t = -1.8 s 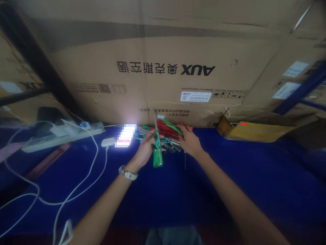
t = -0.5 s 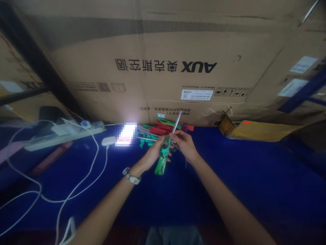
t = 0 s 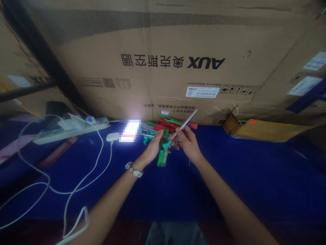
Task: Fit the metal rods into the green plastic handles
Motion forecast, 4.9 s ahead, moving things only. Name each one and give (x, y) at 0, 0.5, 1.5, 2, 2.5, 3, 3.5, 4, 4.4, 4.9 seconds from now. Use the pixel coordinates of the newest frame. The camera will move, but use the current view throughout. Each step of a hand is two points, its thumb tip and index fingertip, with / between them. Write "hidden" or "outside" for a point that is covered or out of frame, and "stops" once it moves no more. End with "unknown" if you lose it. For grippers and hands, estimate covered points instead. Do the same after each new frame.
green plastic handle shell: (164, 152) (161, 150) (147, 141) (151, 131) (154, 132) (151, 134) (164, 135) (170, 118) (173, 118) (177, 119)
metal rod with igniter: (185, 123) (185, 122) (159, 119) hidden hidden hidden hidden hidden hidden hidden
small teal plastic trigger: (167, 145) (165, 145) hidden hidden (177, 160) stops
red plastic handle shells: (167, 127) (167, 127) (167, 127) (167, 127) (167, 127) (167, 127) (167, 127) (167, 127) (174, 126) (181, 129)
left hand: (165, 129)/(170, 133) (161, 128)/(164, 129) (150, 123)/(149, 124) (157, 130)/(154, 130) (155, 135)/(157, 131) (152, 135)/(154, 131) (164, 119)/(162, 125) (153, 126)/(155, 123) (160, 123)/(161, 122) (167, 121)/(168, 121)
right hand: (175, 128)/(177, 132) (175, 128)/(178, 132) (162, 126)/(165, 131) (161, 126)/(164, 127) (158, 130)/(161, 130) (159, 133)/(160, 128) (163, 146)/(166, 135) (178, 122)/(174, 115) (183, 123)/(179, 116) (180, 122)/(180, 115)

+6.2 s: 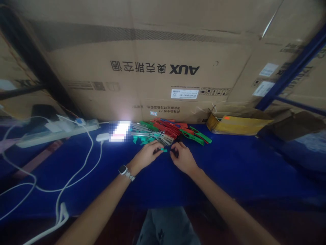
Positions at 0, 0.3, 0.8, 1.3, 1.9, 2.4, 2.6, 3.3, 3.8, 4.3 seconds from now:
green plastic handle shell: (200, 135) (200, 135) (200, 135) (200, 135) (200, 135) (200, 135) (200, 135) (199, 133) (203, 132) (171, 139)
green plastic handle shell: (194, 138) (194, 138) (194, 138) (194, 138) (194, 138) (194, 138) (194, 138) (198, 139) (191, 139) (170, 146)
red plastic handle shells: (169, 129) (169, 129) (169, 129) (169, 129) (169, 129) (169, 129) (169, 129) (169, 129) (172, 127) (179, 130)
left hand: (162, 151)/(164, 151) (160, 146)/(160, 146) (154, 130)/(155, 132) (141, 129)/(142, 132) (158, 141)/(159, 143) (168, 139)/(168, 142) (176, 136)/(177, 139) (189, 137)/(192, 138) (186, 133)/(189, 134) (156, 139)/(164, 137)
right hand: (172, 152)/(171, 150) (164, 150)/(163, 147) (163, 130)/(164, 131) (151, 145)/(151, 142) (173, 138)/(171, 138) (171, 140)/(169, 139) (176, 140)/(174, 141) (205, 139)/(202, 134) (210, 135)/(206, 132) (179, 143)/(177, 140)

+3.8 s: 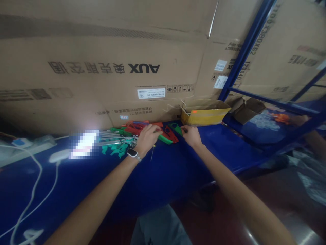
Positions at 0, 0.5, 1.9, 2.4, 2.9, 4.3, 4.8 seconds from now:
green plastic handle shell: (177, 129) (143, 143) (126, 144) (117, 149) (114, 147) (121, 153) (119, 153)
green plastic handle shell: (165, 139) (141, 151) (122, 158) (122, 158) (124, 157) (116, 166) (116, 166)
left hand: (159, 133)/(163, 134) (126, 146)/(136, 142) (118, 142)/(121, 146) (110, 137)/(116, 144) (93, 134)/(102, 142) (109, 138)/(112, 146) (106, 139)/(109, 146)
right hand: (183, 130)/(179, 128) (152, 145)/(150, 142) (127, 144)/(133, 146) (125, 151)/(127, 152) (134, 159)/(132, 153) (126, 143)/(127, 139) (125, 139)/(126, 138)

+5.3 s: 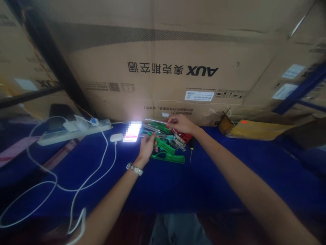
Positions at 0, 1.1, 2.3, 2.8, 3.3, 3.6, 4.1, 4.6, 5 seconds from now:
green plastic handle shell: (165, 146) (167, 149) (164, 138) (160, 139) (166, 139) (166, 140) (164, 141) (159, 151) (159, 152)
metal rod with igniter: (158, 122) (162, 111) (161, 129) (158, 132) (157, 132) (154, 130) (151, 128) (151, 134) (151, 133)
left hand: (158, 131)/(158, 138) (170, 135)/(168, 143) (149, 127)/(157, 130) (152, 128)/(160, 131) (161, 129)/(161, 132) (157, 126)/(157, 130) (155, 125)/(155, 129) (152, 124)/(152, 131) (150, 124)/(152, 132)
right hand: (166, 125)/(167, 127) (167, 117)/(170, 119) (167, 129)/(168, 131) (164, 139)/(163, 137) (166, 141)/(166, 135) (177, 144)/(169, 137) (167, 148)/(166, 142) (169, 139)/(170, 137) (164, 141)/(166, 143)

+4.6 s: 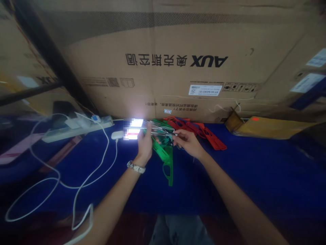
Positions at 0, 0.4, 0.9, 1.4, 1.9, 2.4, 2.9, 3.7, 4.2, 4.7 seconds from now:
green plastic handle shell: (160, 150) (160, 151) (157, 145) (163, 140) (166, 139) (164, 141) (164, 139) (163, 139) (168, 138) (167, 139)
metal rod with igniter: (152, 132) (152, 131) (147, 132) (151, 129) (150, 128) (148, 127) (151, 131) (151, 129) (152, 128) (153, 127)
left hand: (153, 122)/(153, 129) (150, 121)/(153, 129) (145, 122)/(149, 131) (151, 122)/(152, 127) (153, 124)/(153, 123) (148, 121)/(148, 123) (151, 122)/(150, 126) (157, 124)/(154, 128) (164, 131)/(164, 133) (163, 129)/(163, 134)
right hand: (171, 137)/(172, 135) (165, 140)/(168, 142) (158, 157)/(162, 148) (168, 142)/(173, 138) (172, 140)/(174, 135) (169, 142)/(170, 136) (171, 143)/(171, 138) (163, 138)/(164, 136) stops

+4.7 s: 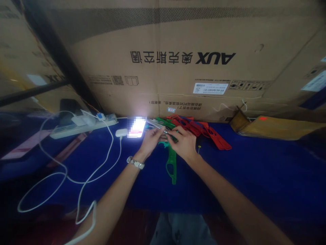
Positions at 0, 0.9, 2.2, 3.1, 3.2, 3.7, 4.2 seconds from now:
metal rod with igniter: (156, 125) (155, 124) (147, 123) (147, 122) (147, 122) (148, 122) (150, 122)
left hand: (167, 127)/(167, 133) (168, 128)/(167, 129) (158, 122)/(157, 125) (157, 122)/(156, 123) (157, 122)/(156, 123) (158, 123)/(157, 123) (159, 124)/(159, 124)
right hand: (168, 134)/(167, 134) (169, 134)/(166, 131) (168, 142)/(170, 141) (178, 137)/(177, 135) (178, 137)/(177, 135) (179, 138)/(178, 134) (173, 137)/(175, 135)

